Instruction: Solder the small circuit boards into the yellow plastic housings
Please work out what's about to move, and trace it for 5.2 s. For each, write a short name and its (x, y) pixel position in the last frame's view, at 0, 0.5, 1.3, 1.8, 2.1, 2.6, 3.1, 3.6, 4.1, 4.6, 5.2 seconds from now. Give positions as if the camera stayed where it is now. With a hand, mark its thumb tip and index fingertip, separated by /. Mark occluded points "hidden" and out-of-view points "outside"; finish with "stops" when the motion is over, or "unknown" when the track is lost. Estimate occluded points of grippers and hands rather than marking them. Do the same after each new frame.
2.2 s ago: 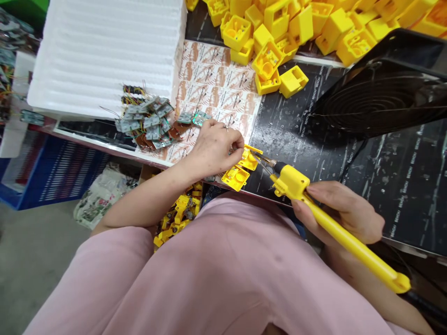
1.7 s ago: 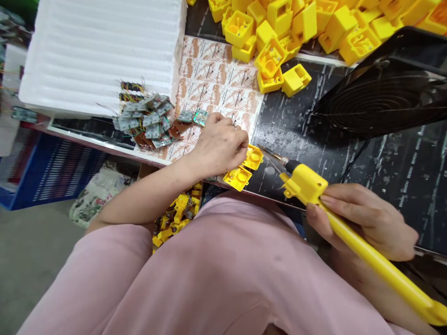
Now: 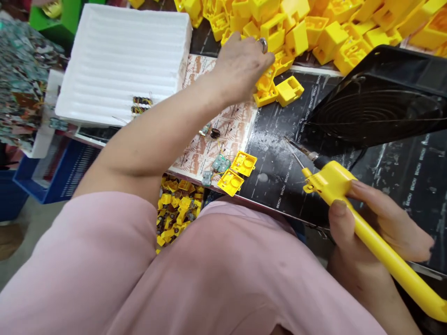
yellow soldering iron: (356, 221) (327, 191) (268, 133) (306, 186) (308, 197) (311, 211) (324, 210) (309, 214) (330, 207) (334, 202) (334, 204)
yellow plastic housing: (265, 76) (246, 131) (249, 137) (251, 148) stops
small green circuit board: (205, 130) (205, 130) (185, 130) hidden hidden hidden hidden hidden hidden (221, 143) (221, 143)
left hand: (256, 92)/(267, 71) (192, 111)/(197, 106) (197, 111)/(194, 116) (234, 149)/(236, 151) (237, 147)/(237, 150) (239, 147)/(237, 150) (239, 146)/(238, 149) (239, 146)/(238, 150) (239, 146)/(237, 150) (205, 119)/(214, 106) (245, 137)/(244, 139)
right hand: (322, 195)/(357, 184) (296, 182)/(293, 175) (251, 151)/(250, 133) (270, 179)/(271, 164) unknown

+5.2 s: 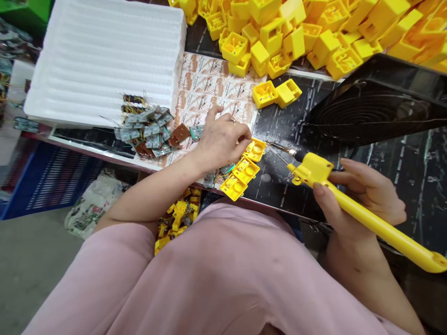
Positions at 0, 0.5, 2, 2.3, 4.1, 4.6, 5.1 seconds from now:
yellow soldering iron: (342, 200) (320, 201) (373, 204) hidden (316, 199) (325, 197) (334, 194)
yellow plastic housing: (265, 94) (265, 94) (244, 121) (252, 141) stops
left hand: (248, 137)/(246, 140) (246, 138)/(243, 143) (230, 115)/(251, 120) (189, 130)/(205, 132) (236, 141)/(237, 142) (238, 141)/(237, 140) (238, 133)/(245, 132)
right hand: (311, 184)/(350, 161) (283, 183)/(303, 184) (326, 197)/(389, 155) unknown

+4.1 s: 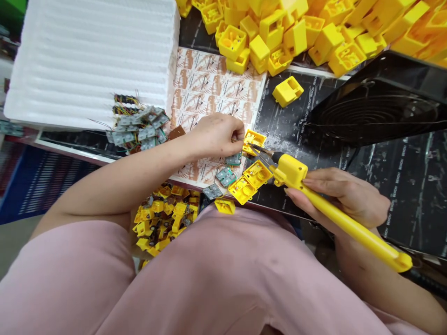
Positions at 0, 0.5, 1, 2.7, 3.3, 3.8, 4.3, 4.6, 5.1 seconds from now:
yellow soldering iron: (321, 204) (330, 202) (340, 200) hidden hidden hidden (383, 263) (438, 268) (415, 246)
yellow plastic housing: (225, 206) (225, 206) (225, 206) (225, 206) (225, 206) (191, 204) (166, 203) hidden hidden
left hand: (237, 143)/(237, 143) (238, 142)/(237, 141) (238, 134)/(245, 133) (257, 184)/(274, 155) (163, 232)/(179, 219) (207, 190)/(206, 182) (171, 206)/(168, 193) (217, 190)/(219, 187) (303, 44)/(295, 6)

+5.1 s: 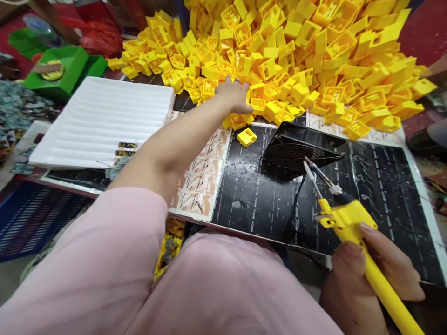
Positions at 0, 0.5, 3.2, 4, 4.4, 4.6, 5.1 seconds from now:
yellow soldering iron: (327, 249) (323, 239) (241, 202) (270, 215) (260, 231) (257, 237) (264, 235)
yellow plastic housing: hidden (226, 190) (212, 196) stops
yellow plastic housing: hidden (235, 175) (230, 196) stops
left hand: (253, 111)/(246, 92) (218, 189)/(226, 174) (112, 122)/(112, 126) (197, 190)/(201, 190) (203, 186)/(205, 187) stops

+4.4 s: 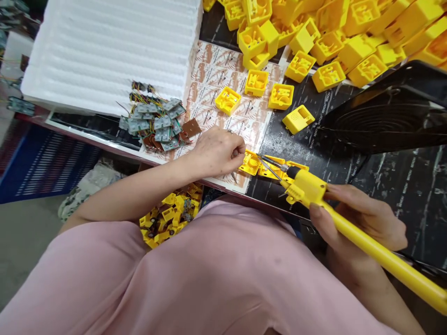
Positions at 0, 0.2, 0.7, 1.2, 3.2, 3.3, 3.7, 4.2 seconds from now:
yellow soldering iron: (336, 218) (323, 222) (342, 223) (344, 218) hidden hidden hidden hidden
left hand: (239, 153)/(238, 154) (240, 152)/(239, 153) (241, 152)/(239, 153) (243, 153)/(242, 155) (239, 168)/(238, 168) (240, 169)/(241, 166) (126, 102)/(114, 96) (174, 59)/(177, 78)

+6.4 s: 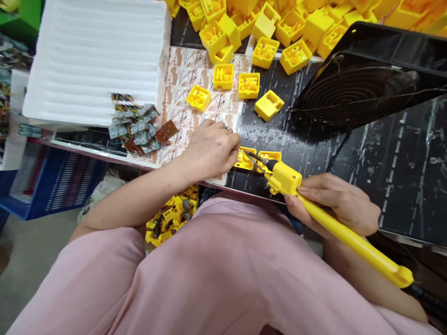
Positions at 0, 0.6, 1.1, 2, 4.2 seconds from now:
yellow soldering iron: (318, 214) (335, 211) (333, 210) (334, 212) (301, 166)
left hand: (235, 147)/(229, 149) (235, 147)/(228, 149) (236, 146)/(228, 150) (235, 147)/(228, 149) (115, 95)/(111, 98)
right hand: (285, 192)/(297, 197) (299, 190)/(313, 180) (297, 190)/(329, 165) (306, 194)/(313, 174) (280, 177)/(281, 149)

